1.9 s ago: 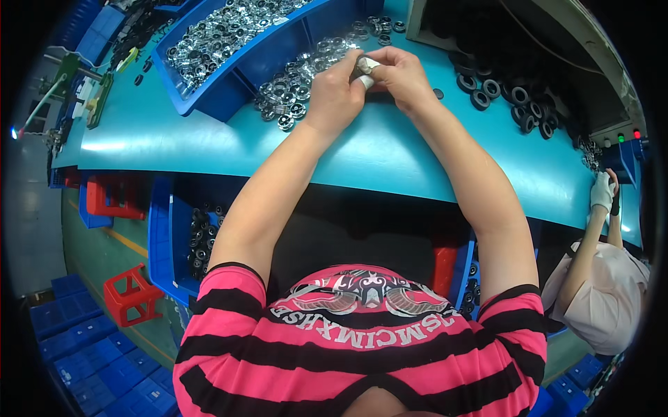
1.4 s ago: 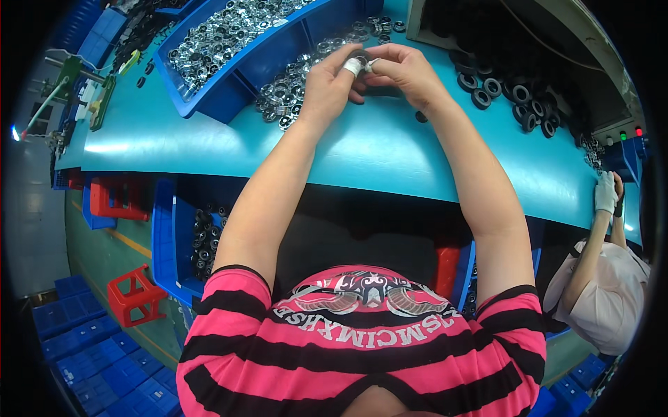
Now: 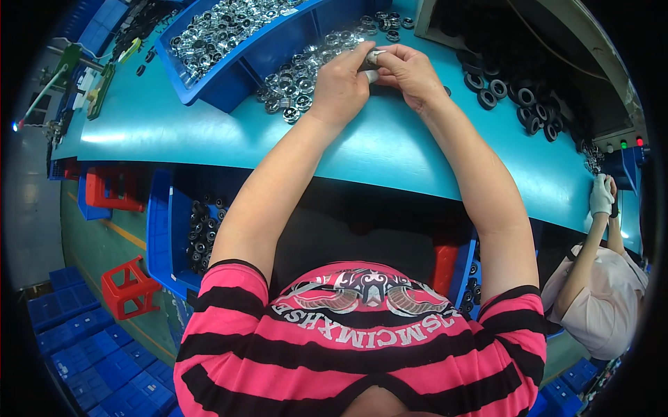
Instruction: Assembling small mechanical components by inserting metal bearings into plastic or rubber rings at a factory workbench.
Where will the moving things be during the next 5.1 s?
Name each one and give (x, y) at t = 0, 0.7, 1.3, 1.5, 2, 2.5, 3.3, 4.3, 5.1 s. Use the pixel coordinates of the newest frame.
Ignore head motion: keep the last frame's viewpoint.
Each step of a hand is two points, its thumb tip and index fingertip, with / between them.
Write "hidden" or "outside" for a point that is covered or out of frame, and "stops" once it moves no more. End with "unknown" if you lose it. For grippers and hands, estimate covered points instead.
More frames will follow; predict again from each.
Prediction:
black rubber ring: hidden hidden hidden hidden hidden hidden (389, 47) (366, 53) (358, 54)
left hand: (369, 71)/(374, 44) (373, 70)/(373, 43) (381, 70)/(373, 43) (382, 72)/(375, 48) (376, 71)/(360, 51) (371, 74)/(360, 51) (310, 121)/(306, 93) (353, 63)/(366, 34) (370, 72)/(358, 42)
right hand: (372, 57)/(371, 57) (373, 56)/(371, 57) (383, 57)/(374, 49) (385, 57)/(376, 51) (385, 57)/(374, 50) (384, 58)/(383, 56) (395, 56)/(387, 31) (371, 75)/(363, 50) (398, 49)/(393, 35)

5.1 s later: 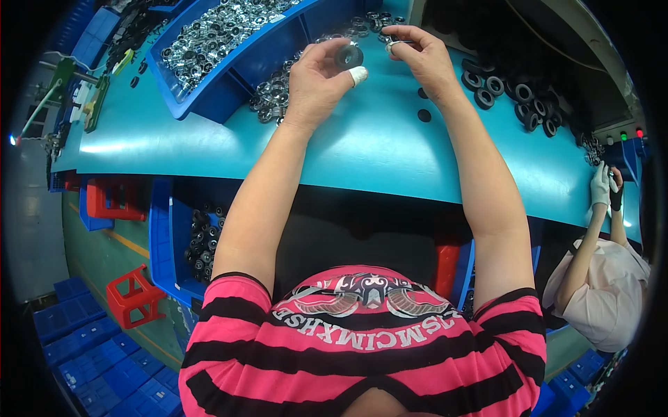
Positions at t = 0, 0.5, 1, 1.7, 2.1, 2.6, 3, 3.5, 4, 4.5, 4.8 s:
black rubber ring: (350, 56) (348, 60) (351, 62) (349, 61) (340, 58) (344, 60) (344, 60) (349, 59) (353, 52) (359, 62) (253, 161)
shiny metal bearing: (387, 40) (371, 52) (369, 59) (358, 64) (345, 62) (347, 63) (348, 61) (352, 61) (355, 52) (361, 61) (256, 161)
left hand: (362, 74)/(348, 44) (359, 76)/(350, 46) (361, 77)/(355, 49) (362, 66)/(361, 48) (345, 58)/(351, 49) (349, 55)/(356, 48) (349, 54)/(356, 48) (354, 57)/(359, 45) (362, 67)/(358, 39) (370, 80)/(365, 52) (269, 173)/(252, 138)
right hand: (390, 49)/(385, 34) (370, 68)/(364, 44) (368, 71)/(361, 52) (365, 70)/(361, 53) (363, 71)/(351, 54) (360, 72)/(353, 55) (357, 69)/(352, 54) (365, 65)/(359, 55) (368, 58)/(360, 51) (368, 62)/(361, 62) (455, 40)/(462, 36)

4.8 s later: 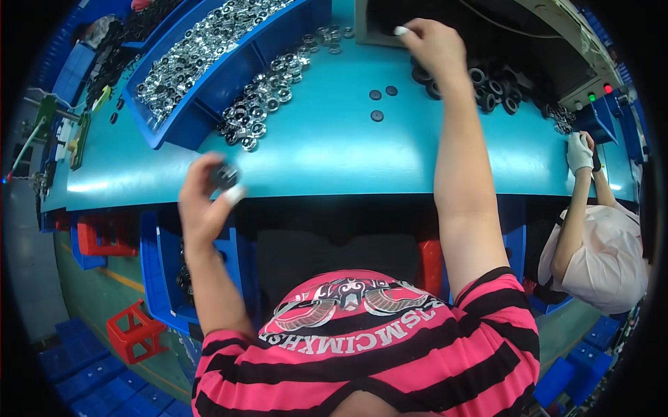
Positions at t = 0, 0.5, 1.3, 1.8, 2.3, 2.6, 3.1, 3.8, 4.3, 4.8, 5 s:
black rubber ring: hidden (346, 44) (311, 69) (305, 67) (312, 73) (312, 68) (310, 69) (305, 70) (297, 69) (298, 71) (305, 68)
shiny metal bearing: hidden hidden hidden (330, 59) (331, 67) (329, 66) (320, 66) (310, 72) (307, 72) (304, 71) (310, 69)
left hand: (239, 185)/(222, 156) (252, 149)/(250, 124) (289, 63)/(321, 50) (287, 65)/(310, 52) (332, 82)/(312, 60) (324, 78)/(312, 59) (315, 76)/(323, 59) (297, 65)/(315, 58) (302, 67)/(308, 60) (301, 68)/(305, 59) (306, 67)/(311, 57)
right hand: (401, 39)/(409, 34) (352, 62)/(355, 48) (344, 67)/(334, 55) (331, 71)/(322, 52) (333, 78)/(326, 60) (326, 79)/(324, 62) (328, 71)/(321, 58) (320, 76)/(306, 63) (318, 68)/(313, 55) (314, 78)/(307, 76) (318, 74)/(309, 66)

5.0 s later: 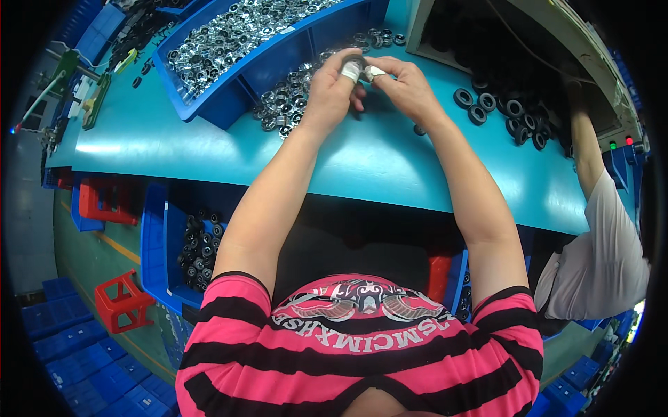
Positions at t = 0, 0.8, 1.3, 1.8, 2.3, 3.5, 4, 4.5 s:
black rubber ring: (355, 67) (366, 76) (367, 78) (367, 76) (371, 80) (204, 192) hidden hidden
shiny metal bearing: (359, 69) (367, 76) (370, 77) (368, 76) (373, 79) hidden hidden hidden
black rubber ring: hidden hidden hidden hidden hidden hidden (442, 83) (345, 95)
left hand: (356, 67)/(362, 56) (372, 89)/(370, 59) (371, 87)/(374, 63) (387, 94)/(375, 67) (377, 93)/(376, 68) (222, 185)/(217, 172) (243, 175)/(239, 156) (332, 74)/(358, 77)
right hand: (368, 76)/(358, 65) (374, 78)/(368, 68) (375, 77)/(366, 68) (392, 73)/(378, 63) (383, 82)/(375, 73) (434, 40)/(449, 20) (441, 79)/(438, 49) (365, 100)/(350, 66)

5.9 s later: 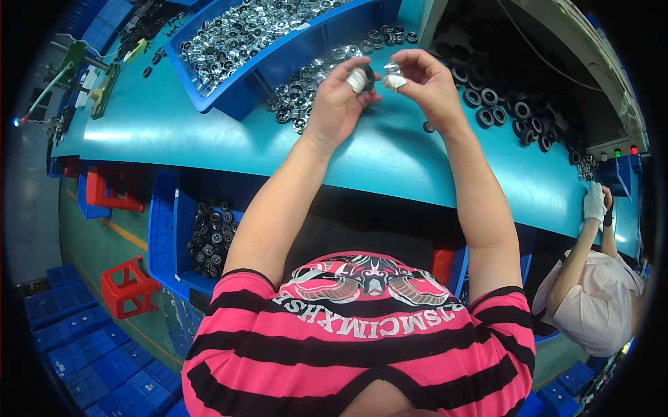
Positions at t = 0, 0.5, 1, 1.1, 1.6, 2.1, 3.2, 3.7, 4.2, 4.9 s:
shiny metal bearing: (392, 69) (401, 64) (395, 72) (392, 73) (389, 77) (389, 77) (380, 83) (378, 84) (369, 83) (366, 80)
left hand: (360, 73)/(372, 63) (389, 99)/(374, 74) (388, 99)/(375, 72) (388, 98)/(376, 71) (385, 96)/(372, 66) (382, 95)/(370, 66) (380, 98)/(373, 65) (374, 87)/(374, 64) (375, 80)/(372, 65) (369, 76)/(373, 64)
right hand: (391, 83)/(393, 61) (401, 75)/(400, 56) (395, 83)/(391, 64) (393, 86)/(389, 66) (392, 89)/(386, 69) (393, 89)/(387, 68) (382, 94)/(379, 78) (382, 91)/(375, 73) (380, 95)/(370, 74) (374, 89)/(370, 70)

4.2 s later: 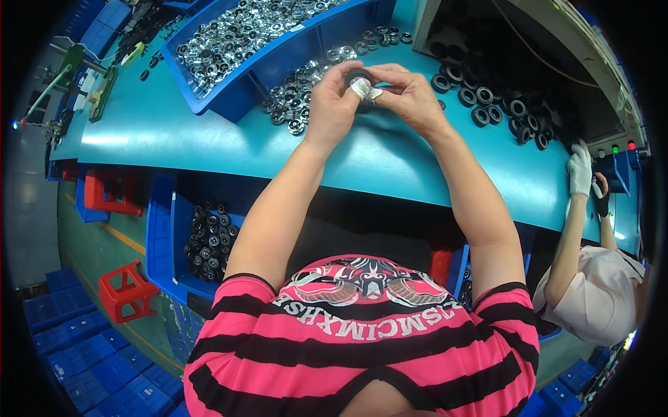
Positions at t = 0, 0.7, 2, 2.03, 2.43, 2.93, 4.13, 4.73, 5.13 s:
black rubber ring: (359, 80) (356, 78) (370, 81) (371, 81) (370, 84) (368, 80) (358, 83) (363, 86) (369, 90)
shiny metal bearing: (361, 83) (358, 81) (372, 81) (373, 81) (375, 83) (369, 80) (359, 83) (365, 86) (370, 90)
left hand: (367, 80)/(364, 66) (361, 76)/(365, 64) (375, 97)/(376, 67) (375, 96)/(376, 67) (373, 97)/(377, 70) (375, 95)/(373, 67) (370, 93)/(358, 74) (370, 99)/(360, 80) (375, 104)/(365, 82)
right hand: (372, 95)/(362, 74) (366, 89)/(362, 71) (378, 85)/(373, 76) (378, 85)/(372, 76) (377, 84)/(372, 81) (379, 86)/(370, 78) (378, 89)/(365, 80) (383, 81)/(375, 76) (426, 64)/(434, 44)

